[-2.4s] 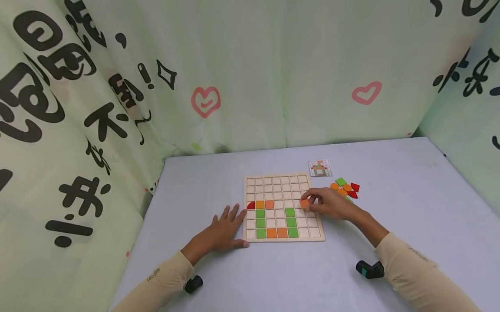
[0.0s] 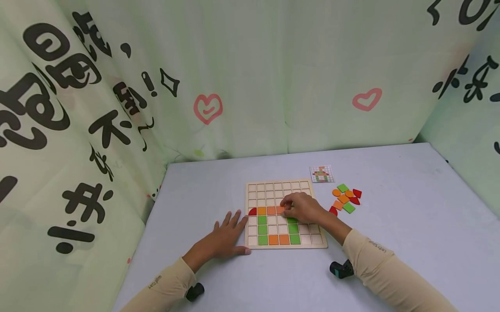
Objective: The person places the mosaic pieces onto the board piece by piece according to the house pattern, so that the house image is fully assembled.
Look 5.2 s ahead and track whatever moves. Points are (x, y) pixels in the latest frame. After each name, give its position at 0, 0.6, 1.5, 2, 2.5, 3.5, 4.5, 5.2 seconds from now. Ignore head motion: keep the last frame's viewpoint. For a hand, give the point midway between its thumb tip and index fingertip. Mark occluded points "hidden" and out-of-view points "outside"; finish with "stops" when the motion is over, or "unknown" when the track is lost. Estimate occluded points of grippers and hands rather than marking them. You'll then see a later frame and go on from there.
orange square tile: (337, 205) (337, 205) (337, 205) (338, 204) (338, 203) (327, 202) (312, 208) (302, 209)
right hand: (287, 210) (289, 208) (342, 203) (341, 203) (340, 202) (333, 201) (318, 208) (308, 208)

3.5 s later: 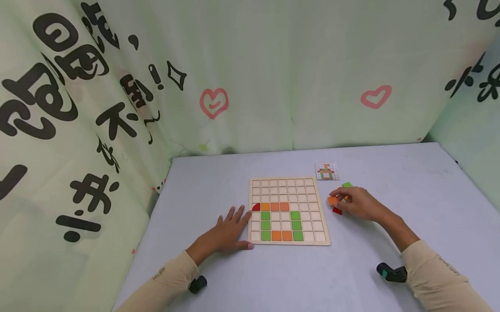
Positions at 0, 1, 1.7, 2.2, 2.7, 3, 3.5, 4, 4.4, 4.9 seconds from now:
orange square tile: (332, 200) (316, 206) (306, 207) (299, 205) (294, 206) stops
right hand: (338, 200) (323, 206) (312, 206) (304, 205) (299, 206) (299, 206) (300, 205) (300, 205) (302, 204) (330, 194)

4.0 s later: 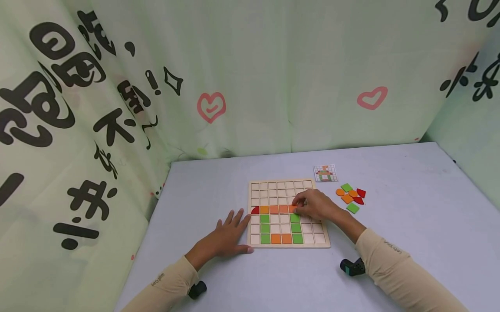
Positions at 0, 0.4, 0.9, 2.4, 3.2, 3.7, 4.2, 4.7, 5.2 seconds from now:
red quarter-circle tile: (361, 192) (361, 192) hidden (361, 192) (354, 193) (346, 196) (337, 198) (329, 201) (318, 202)
right hand: (299, 207) (300, 206) (328, 196) (364, 192) (354, 194) (347, 196) (341, 199) (332, 202) (324, 202)

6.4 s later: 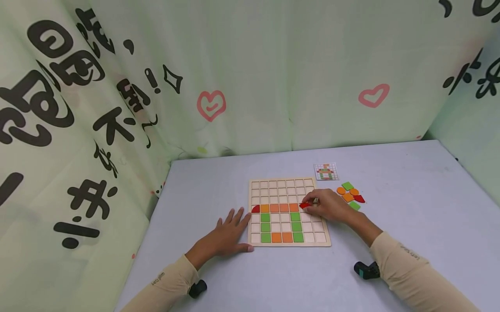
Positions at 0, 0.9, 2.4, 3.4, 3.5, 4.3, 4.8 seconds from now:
right hand: (309, 206) (309, 206) (328, 201) (362, 194) (362, 195) (360, 196) (352, 196)

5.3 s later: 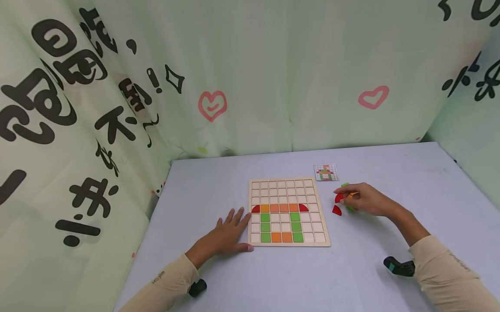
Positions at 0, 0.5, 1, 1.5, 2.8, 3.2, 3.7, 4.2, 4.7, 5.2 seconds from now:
red quarter-circle tile: (339, 198) (328, 202) (313, 201) (299, 201) (267, 199) stops
right hand: (342, 197) (330, 204) (316, 202) (303, 201) (272, 199) (270, 199) (271, 199) (274, 198) (299, 198) (328, 193)

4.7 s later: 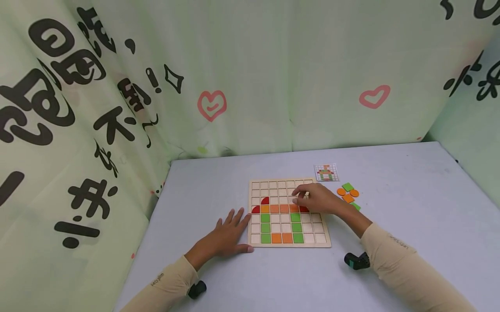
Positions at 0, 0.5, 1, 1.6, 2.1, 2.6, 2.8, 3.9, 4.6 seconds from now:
green square tile: (356, 206) (356, 206) (356, 206) (356, 206) (354, 207) (355, 207) (353, 207) (329, 204) (309, 197)
right hand: (299, 198) (329, 194) (350, 199) (357, 205) (358, 208) (356, 209) (354, 209) (333, 205) (314, 198)

